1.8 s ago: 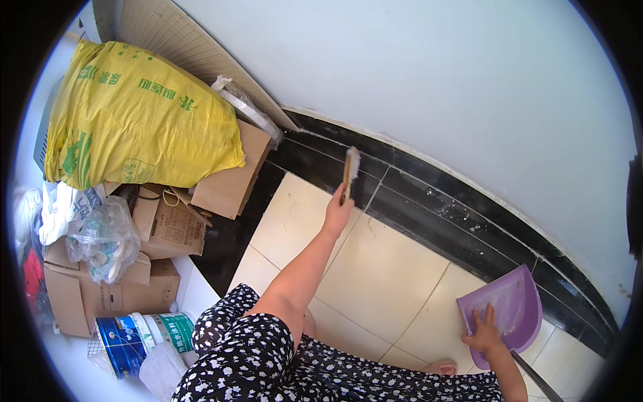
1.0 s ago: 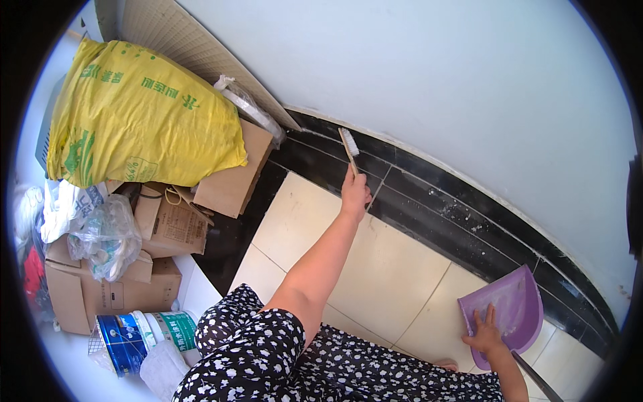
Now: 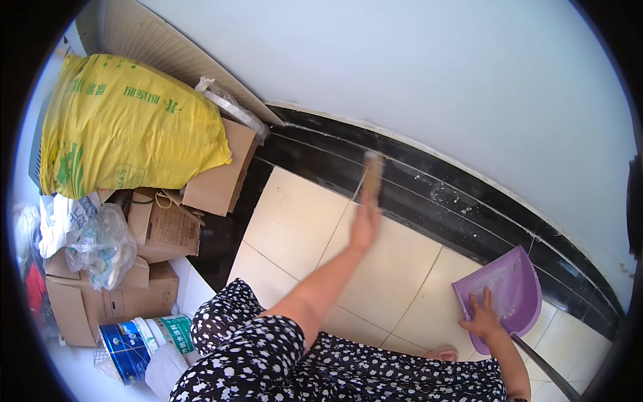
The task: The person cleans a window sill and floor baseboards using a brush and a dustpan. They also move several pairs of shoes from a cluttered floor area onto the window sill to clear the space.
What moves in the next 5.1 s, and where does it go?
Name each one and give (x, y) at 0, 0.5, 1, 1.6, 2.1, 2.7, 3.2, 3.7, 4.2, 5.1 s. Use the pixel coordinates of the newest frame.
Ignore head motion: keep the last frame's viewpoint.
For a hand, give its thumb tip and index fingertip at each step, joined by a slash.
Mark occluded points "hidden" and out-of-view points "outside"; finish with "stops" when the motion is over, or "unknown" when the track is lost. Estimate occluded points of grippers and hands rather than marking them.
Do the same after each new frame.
wooden hand brush: (372, 179) (368, 173) (370, 184) (390, 186) (456, 213) (468, 229) (437, 191) (420, 195) (472, 207) (399, 188)
left hand: (378, 211)/(363, 192) (374, 204)/(362, 183) (381, 216)/(367, 194) (372, 217)/(376, 191) (437, 248)/(438, 219) (443, 256)/(451, 231) (408, 197)/(426, 185) (392, 197)/(413, 189) (436, 212)/(455, 204) (381, 218)/(392, 200)

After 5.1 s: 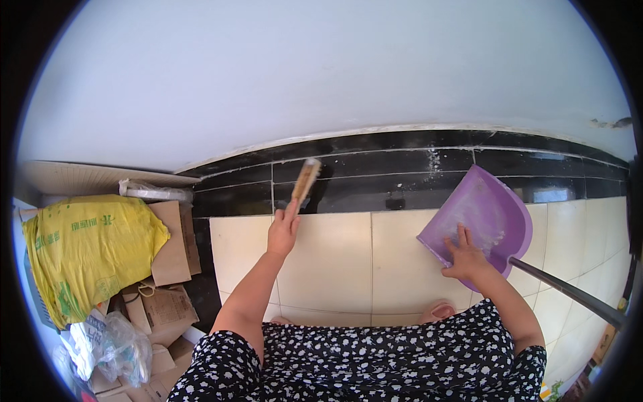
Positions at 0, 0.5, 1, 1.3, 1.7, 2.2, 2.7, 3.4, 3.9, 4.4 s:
wooden hand brush: (304, 183) (362, 185) (379, 177) (343, 179) (298, 184) (310, 194) (342, 189) (248, 204) (242, 195) (231, 199)
left hand: (305, 218)/(302, 198) (347, 217)/(351, 196) (359, 218)/(366, 198) (334, 223)/(331, 200) (321, 211)/(303, 194) (328, 232)/(312, 211) (351, 231)/(336, 207) (272, 217)/(256, 208) (262, 222)/(244, 211) (242, 218)/(231, 210)

